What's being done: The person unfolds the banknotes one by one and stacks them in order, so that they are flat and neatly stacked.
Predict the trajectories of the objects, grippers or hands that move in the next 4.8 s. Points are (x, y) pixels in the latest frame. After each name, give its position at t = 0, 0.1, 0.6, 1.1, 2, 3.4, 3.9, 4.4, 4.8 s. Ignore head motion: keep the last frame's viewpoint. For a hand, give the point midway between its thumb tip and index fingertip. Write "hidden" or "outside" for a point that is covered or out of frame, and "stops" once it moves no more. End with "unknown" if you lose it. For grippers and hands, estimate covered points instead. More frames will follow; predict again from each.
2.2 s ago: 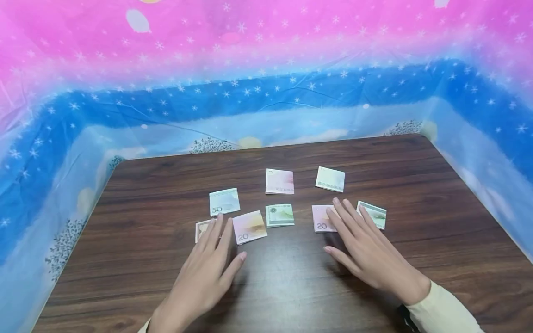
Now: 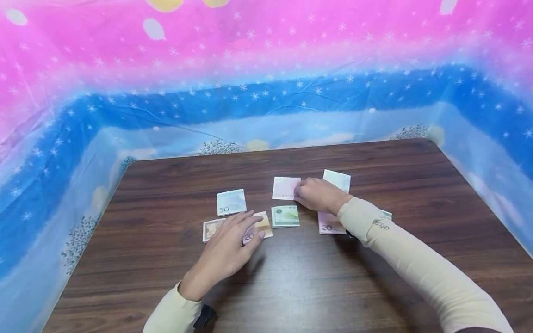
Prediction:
pink 100 banknote: (286, 189) (287, 189) (287, 187) (288, 184) (288, 185) (293, 206) (292, 219) (294, 228) (293, 229)
left hand: (259, 223) (259, 223) (270, 201) (273, 191) (273, 186) (276, 194) (272, 210) (273, 220) (275, 219)
right hand: (291, 196) (291, 197) (293, 196) (293, 194) (291, 197) (298, 196) (298, 205) (298, 216) (294, 223)

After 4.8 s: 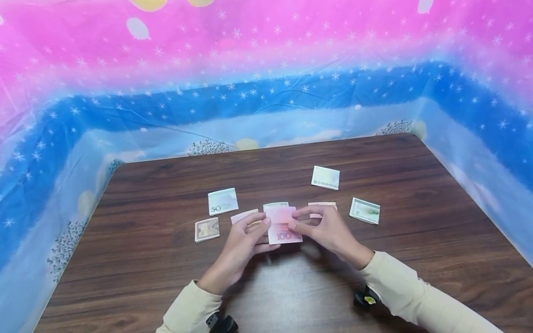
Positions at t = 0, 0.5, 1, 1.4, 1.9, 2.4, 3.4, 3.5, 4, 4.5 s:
pink 100 banknote: (283, 225) (284, 223) (283, 226) (283, 229) (289, 231) (293, 235) (291, 251) (292, 252) stops
left hand: (266, 216) (274, 217) (276, 219) (275, 219) (266, 221) (261, 227) (260, 243) stops
right hand: (284, 219) (279, 223) (276, 227) (279, 225) (296, 225) (303, 224) (306, 239) stops

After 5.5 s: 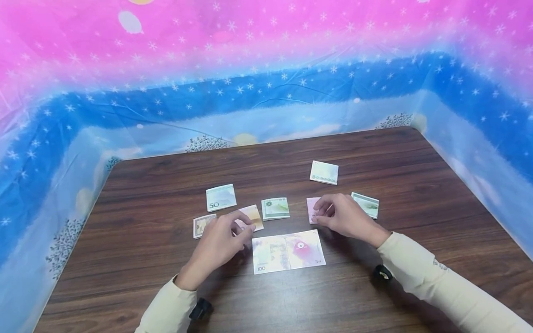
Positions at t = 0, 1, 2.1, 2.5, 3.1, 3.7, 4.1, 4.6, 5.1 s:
green 50 banknote: (324, 172) (323, 173) (318, 175) (317, 176) (316, 177) (314, 179) (310, 186) (298, 202) (289, 212)
left hand: (249, 224) (252, 227) (254, 230) (254, 230) (255, 229) (257, 222) (259, 212) (267, 207) (273, 209)
right hand: (308, 214) (322, 180) (316, 182) (317, 181) (318, 183) (319, 179) (313, 183) (301, 194) (293, 201)

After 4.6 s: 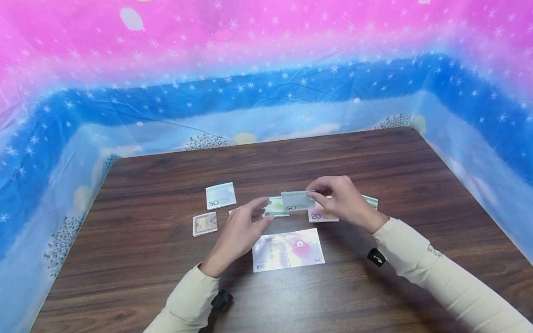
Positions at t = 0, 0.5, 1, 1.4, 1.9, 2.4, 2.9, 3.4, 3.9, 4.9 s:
green 50 banknote: (298, 201) (289, 211) (288, 213) (286, 213) (284, 211) (283, 213) (283, 214) (286, 218) (290, 223) (286, 241)
left hand: (266, 206) (273, 208) (270, 209) (270, 208) (274, 208) (277, 209) (277, 210) (272, 213) (262, 217) (257, 234)
right hand: (301, 193) (293, 199) (294, 200) (284, 206) (279, 213) (275, 215) (277, 216) (290, 214) (297, 212) (300, 231)

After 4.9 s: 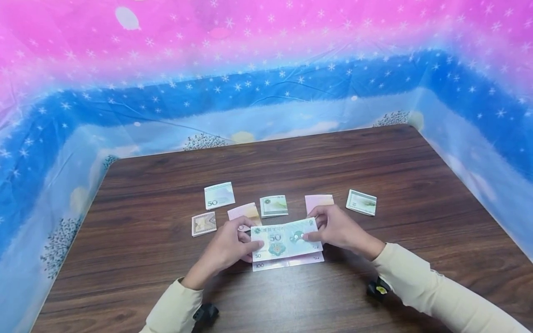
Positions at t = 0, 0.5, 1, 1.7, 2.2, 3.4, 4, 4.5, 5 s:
green 50 banknote: (219, 194) (219, 194) (219, 194) (220, 192) (225, 191) (258, 183) (266, 180) (273, 180) (275, 189)
left hand: (256, 233) (256, 241) (255, 241) (229, 201) (233, 199) (263, 193) (271, 191) (264, 185) (258, 189)
right hand: (299, 230) (299, 236) (301, 234) (286, 202) (276, 182) (268, 177) (271, 176) (279, 176) (282, 184)

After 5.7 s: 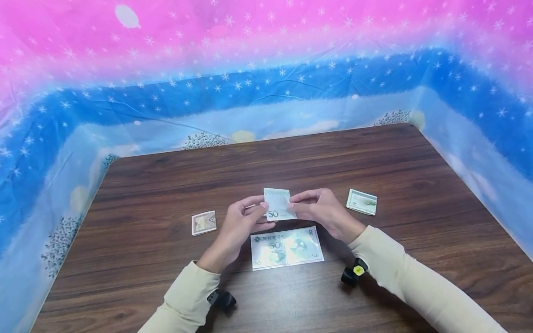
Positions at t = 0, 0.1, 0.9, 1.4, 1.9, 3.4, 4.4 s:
green 50 banknote: (279, 204) (280, 206) (280, 212) (279, 213) (286, 217) (285, 244) (287, 248)
left hand: (263, 200) (265, 202) (275, 208) (267, 210) (263, 215) (257, 239) (253, 232)
right hand: (283, 203) (282, 204) (275, 216) (281, 215) (291, 214) (300, 236) (316, 213)

